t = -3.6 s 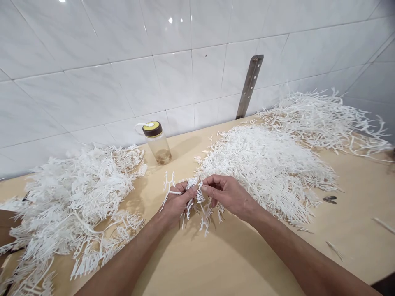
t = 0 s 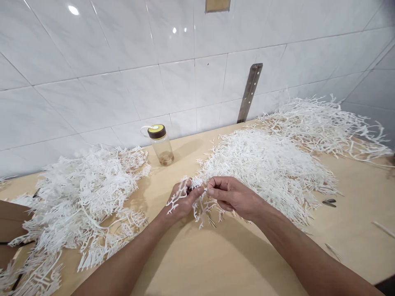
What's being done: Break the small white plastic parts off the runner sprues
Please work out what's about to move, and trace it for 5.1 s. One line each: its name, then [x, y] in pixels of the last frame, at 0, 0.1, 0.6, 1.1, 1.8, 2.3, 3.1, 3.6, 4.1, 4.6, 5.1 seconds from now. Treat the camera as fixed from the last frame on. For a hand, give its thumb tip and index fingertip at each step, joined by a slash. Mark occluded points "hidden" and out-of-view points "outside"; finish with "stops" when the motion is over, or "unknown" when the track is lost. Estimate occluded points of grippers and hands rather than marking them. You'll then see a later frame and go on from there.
white branching plastic sprue bunch: [192, 187] [188, 187] [186, 186] [187, 186] [188, 187] [178, 181] [187, 187] [188, 187] [188, 188] [190, 189] [185, 185]
left hand: [205, 188]/[195, 193] [203, 187]/[193, 193] [199, 183]/[192, 192] [200, 183]/[194, 192] [201, 184]/[195, 190] [193, 177]/[188, 185] [201, 184]/[193, 191] [201, 184]/[193, 193] [200, 186]/[192, 192] [200, 186]/[193, 193] [197, 182]/[190, 189]
right hand: [208, 190]/[214, 196] [218, 187]/[221, 193] [213, 180]/[212, 177] [200, 190]/[202, 192] [201, 190]/[203, 196] [206, 191]/[213, 197] [200, 190]/[203, 196] [199, 193]/[204, 200] [202, 196]/[207, 202] [204, 196]/[208, 202] [205, 188]/[211, 195]

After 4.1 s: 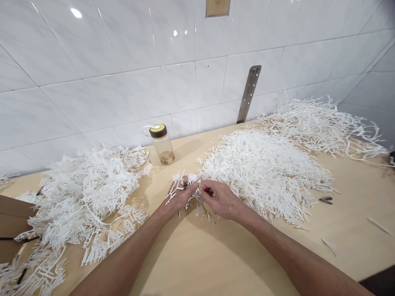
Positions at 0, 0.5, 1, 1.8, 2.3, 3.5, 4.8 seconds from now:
white branching plastic sprue bunch: [188, 186] [190, 186] [185, 183] [186, 185] [186, 185] [187, 187] [182, 180]
left hand: [200, 184]/[192, 190] [200, 184]/[193, 191] [197, 180]/[190, 186] [198, 180]/[192, 188] [199, 181]/[189, 191] [195, 182]/[186, 191] [196, 176]/[192, 181]
right hand: [202, 193]/[207, 199] [203, 193]/[208, 199] [205, 185]/[211, 192] [200, 191]/[199, 194] [200, 190]/[200, 195] [199, 192]/[200, 199] [205, 180]/[205, 176]

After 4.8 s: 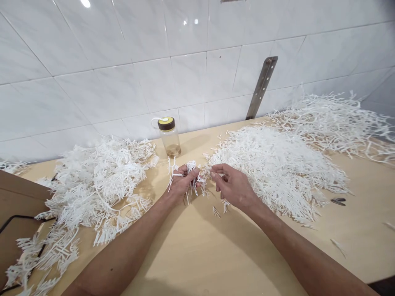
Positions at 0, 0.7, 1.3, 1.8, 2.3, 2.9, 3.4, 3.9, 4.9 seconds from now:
white branching plastic sprue bunch: [188, 173] [192, 175] [191, 175] [192, 176] [189, 174] [190, 175] [190, 174] [185, 173] [201, 180]
right hand: [212, 174]/[211, 170] [204, 183]/[205, 187] [206, 184]/[204, 187] [205, 185]/[206, 188] [205, 183]/[205, 187] [218, 173]/[215, 169] [204, 183]/[202, 188] [196, 200]/[200, 209] [211, 178]/[210, 176]

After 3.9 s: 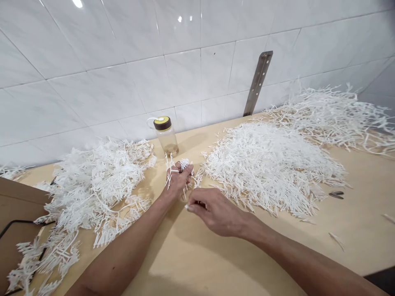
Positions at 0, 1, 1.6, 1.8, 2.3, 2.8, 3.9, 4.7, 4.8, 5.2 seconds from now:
white branching plastic sprue bunch: [183, 172] [198, 178] [198, 179] [196, 176] [192, 178] [191, 177] [194, 179] stops
left hand: [198, 167]/[188, 174] [213, 186]/[205, 177] [205, 178]/[199, 175] [204, 175]/[198, 171] [202, 172]/[196, 174] [200, 170]/[196, 176] [203, 177]/[201, 179] [202, 175]/[201, 181] stops
right hand: [194, 199]/[197, 208] [208, 177]/[208, 174] [207, 182]/[210, 184] [206, 179]/[208, 179] [204, 173]/[206, 174] [199, 180]/[203, 182] [206, 174]/[208, 179] [208, 175]/[210, 178] [208, 175]/[209, 176] [208, 175]/[207, 181]

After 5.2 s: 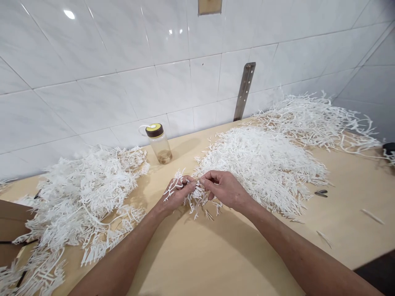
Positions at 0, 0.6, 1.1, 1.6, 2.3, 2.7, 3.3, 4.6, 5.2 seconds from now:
left hand: [197, 183]/[196, 189] [198, 183]/[196, 190] [203, 189]/[199, 197] [202, 189]/[198, 196] [198, 184]/[196, 191] [196, 182]/[195, 189] [197, 182]/[194, 190] [194, 180]/[194, 186] [195, 180]/[194, 189]
right hand: [201, 181]/[201, 187] [200, 187]/[204, 190] [203, 190]/[206, 196] [205, 191]/[205, 196] [203, 183]/[203, 187] [201, 183]/[199, 185] [204, 180]/[202, 184] [198, 180]/[194, 179] [200, 180]/[198, 184]

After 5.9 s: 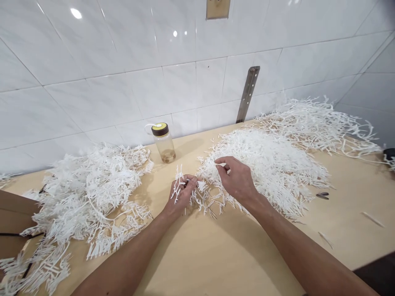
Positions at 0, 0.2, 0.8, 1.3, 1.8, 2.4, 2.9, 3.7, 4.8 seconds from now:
right hand: [220, 166]/[216, 165] [207, 174]/[205, 174] [203, 181]/[204, 186] [205, 179]/[204, 184] [206, 180]/[205, 185] [213, 170]/[209, 170] [201, 183]/[201, 187] [203, 183]/[203, 188] [202, 183]/[200, 187]

